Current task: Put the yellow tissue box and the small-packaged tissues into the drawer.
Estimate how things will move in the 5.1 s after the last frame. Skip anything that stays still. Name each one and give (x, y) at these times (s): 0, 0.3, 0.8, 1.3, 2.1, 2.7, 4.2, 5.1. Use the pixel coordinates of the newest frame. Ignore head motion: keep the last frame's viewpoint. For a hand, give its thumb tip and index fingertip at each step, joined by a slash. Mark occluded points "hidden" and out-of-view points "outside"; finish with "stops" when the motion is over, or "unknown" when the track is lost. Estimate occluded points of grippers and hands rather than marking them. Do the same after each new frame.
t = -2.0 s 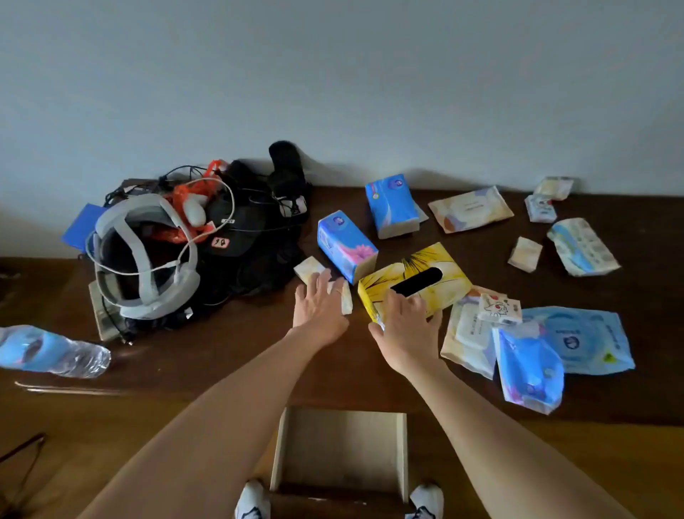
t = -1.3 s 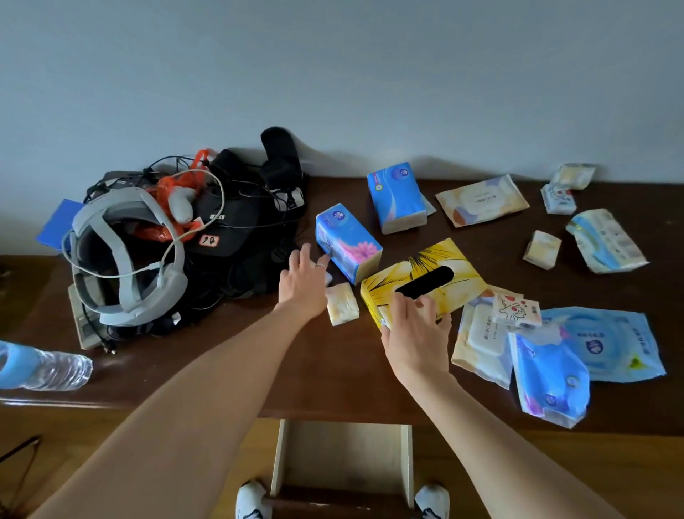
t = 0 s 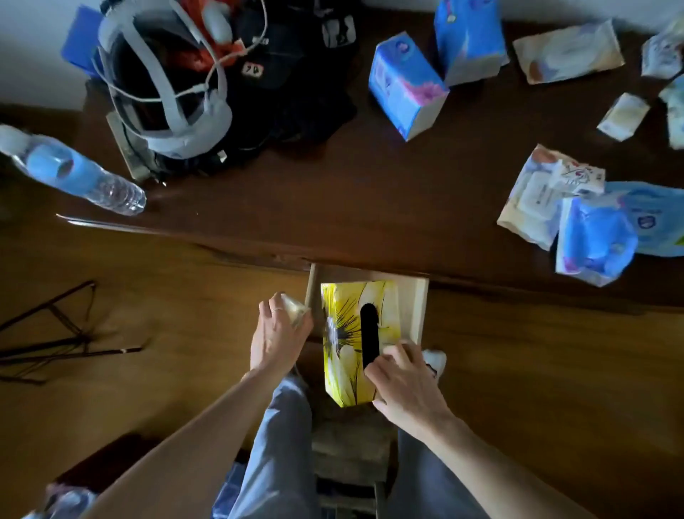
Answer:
yellow floral tissue box: (359, 340) (352, 348) (352, 319) (350, 326) (351, 328) (324, 321) (329, 343) (329, 343)
small cream pocket tissue packs: (293, 308) (294, 330) (319, 314) (314, 330) (314, 325) (300, 320) (339, 326) (358, 327)
left hand: (309, 312)/(280, 296) (307, 333)/(288, 327) (326, 314)/(311, 303) (320, 316)/(304, 305) (319, 311)/(300, 303) (308, 308)/(298, 308) (334, 312)/(334, 305) (325, 318)/(326, 306)
right hand: (379, 391)/(374, 373) (356, 406)/(362, 380) (352, 349)/(356, 333) (345, 343)/(349, 332) (357, 320)/(372, 307) (329, 313)/(348, 293) (343, 320)/(345, 309) (359, 325)/(365, 313)

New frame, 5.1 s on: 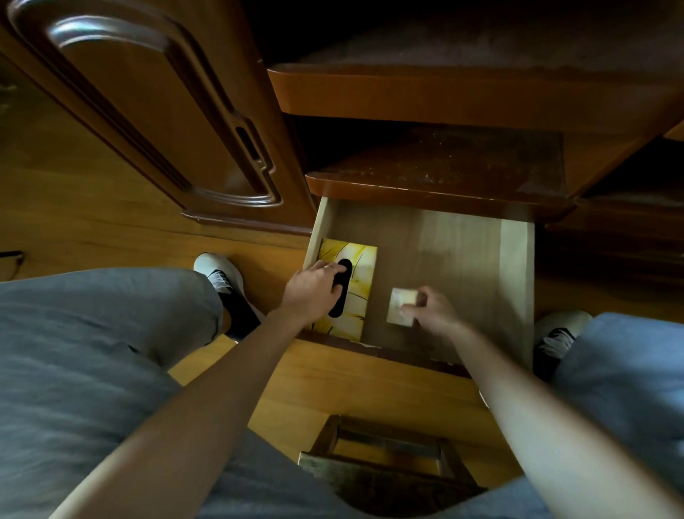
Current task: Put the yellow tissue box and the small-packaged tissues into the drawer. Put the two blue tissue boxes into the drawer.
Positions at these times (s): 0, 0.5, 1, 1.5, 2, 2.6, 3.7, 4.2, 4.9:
small cream pocket tissue packs: (403, 306) (376, 328) (379, 334) stops
blue tissue box: hidden hidden hidden hidden outside outside outside (469, 80) (361, 261)
blue tissue box: hidden hidden hidden outside outside outside outside outside (446, 309)
left hand: (340, 282)/(344, 263) (335, 303)/(344, 283) (358, 251)/(368, 242) outside outside outside outside outside/(423, 33) (376, 253)/(343, 234)
right hand: (402, 307)/(413, 291) (377, 327)/(385, 313) (408, 289)/(407, 286) outside outside outside outside outside (446, 337)/(462, 287)

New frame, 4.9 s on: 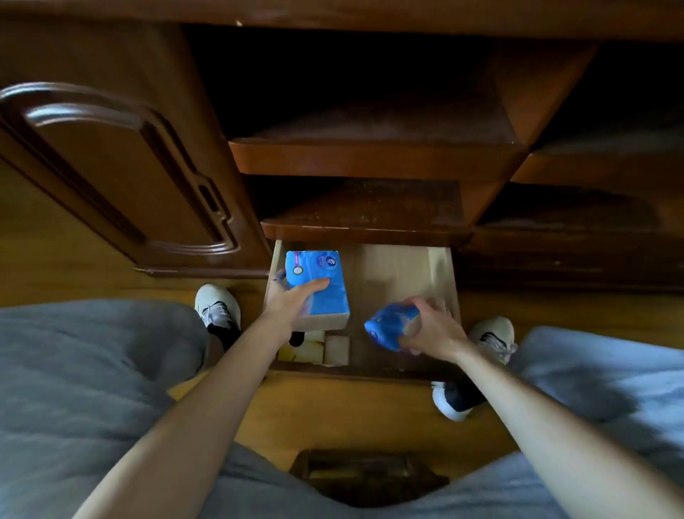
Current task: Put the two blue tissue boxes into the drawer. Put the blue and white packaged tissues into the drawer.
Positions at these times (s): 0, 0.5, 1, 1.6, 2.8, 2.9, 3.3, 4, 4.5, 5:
blue tissue box: (317, 288) (313, 297) (343, 307) (346, 313) (378, 336) stops
blue tissue box: (393, 325) (406, 340) (412, 343) (412, 333) (427, 342) stops
left hand: (329, 280)/(300, 269) (321, 292)/(291, 283) (350, 304)/(331, 289) (356, 311)/(327, 294) (359, 326)/(347, 296) (341, 306)/(337, 292) (322, 321)/(320, 300) outside outside outside
right hand: (395, 347)/(403, 304) (406, 352)/(400, 312) (406, 339)/(413, 314) (414, 339)/(415, 294) (364, 334)/(375, 301) (363, 338)/(373, 308) (361, 341)/(375, 307) outside outside outside

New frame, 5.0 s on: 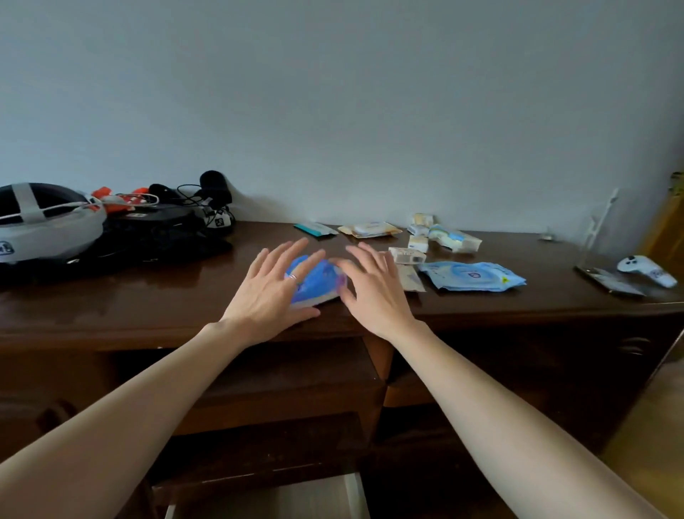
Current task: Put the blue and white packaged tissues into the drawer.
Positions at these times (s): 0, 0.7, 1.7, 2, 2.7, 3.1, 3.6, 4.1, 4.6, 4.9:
soft blue tissue pack: (314, 279) (290, 266) (243, 472) outside outside outside stops
white and orange wipes pack: (409, 278) (380, 269) (310, 451) (345, 513) outside outside outside outside outside outside
small red-patterned tissue pack: (406, 256) (399, 257) (325, 454) (356, 510) outside outside outside outside outside outside
left hand: (314, 309)/(318, 254) (315, 282)/(319, 275) outside/(234, 495) outside outside/(306, 506) outside outside outside outside outside
right hand: (342, 284)/(336, 261) (366, 274)/(389, 256) (314, 489)/(330, 438) outside/(359, 499) outside/(379, 518) outside outside outside outside/(302, 503) outside/(283, 510)

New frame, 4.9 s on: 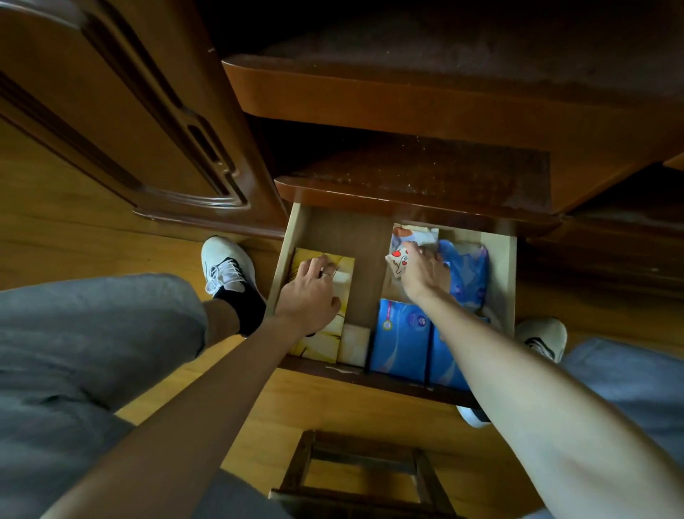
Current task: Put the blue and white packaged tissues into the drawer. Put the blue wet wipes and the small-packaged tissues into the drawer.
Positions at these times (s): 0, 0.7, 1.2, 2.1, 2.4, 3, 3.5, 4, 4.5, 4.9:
small red-patterned tissue pack: (399, 260) (374, 285) (357, 309) hidden hidden hidden hidden hidden (362, 311) (362, 311)
light blue wet wipes pack: outside outside outside outside hidden outside outside hidden (530, 312) (394, 303)
small cream pocket tissue pack: outside outside outside outside outside outside outside hidden (638, 306) (440, 311)
right hand: (406, 269)/(408, 243) (380, 278)/(378, 253) (363, 305)/(363, 297) unknown

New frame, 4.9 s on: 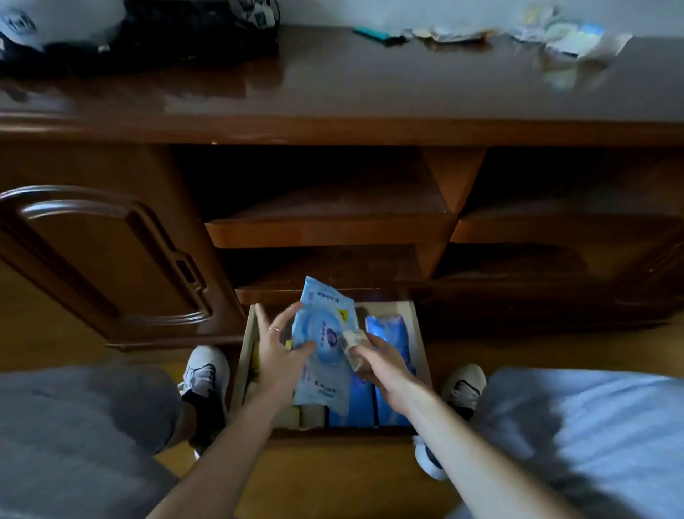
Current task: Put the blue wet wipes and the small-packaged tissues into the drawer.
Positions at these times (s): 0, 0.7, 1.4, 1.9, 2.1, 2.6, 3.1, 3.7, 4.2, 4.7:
white and orange wipes pack: hidden (340, 336) (340, 333) (353, 363) (354, 350) (316, 354) (319, 348) (340, 331) (346, 334) (347, 337)
light blue wet wipes pack: (324, 345) (255, 343) (259, 344) (288, 354) (297, 357) (332, 368) (333, 360) (331, 337) (344, 341) (341, 339)
small cream pocket tissue pack: (356, 346) (345, 331) (344, 322) (370, 348) (371, 346) (347, 346) (391, 348) (386, 346) (387, 354) (390, 355)
left hand: (314, 345)/(303, 304) (252, 344)/(248, 344) (258, 346)/(253, 347) (277, 351)/(279, 346) (279, 349)/(278, 343) (316, 344)/(314, 342) (323, 332)/(315, 338) (343, 334)/(315, 322) (337, 328)/(331, 330) (348, 332)/(311, 331)
right hand: (349, 347)/(351, 336) (336, 341)/(352, 330) (337, 327)/(348, 330) (362, 359)/(365, 360) (365, 361)/(362, 352) (340, 359)/(339, 345) (383, 354)/(389, 353) (378, 352)/(381, 351) (380, 360)/(384, 359) (383, 362)/(387, 358)

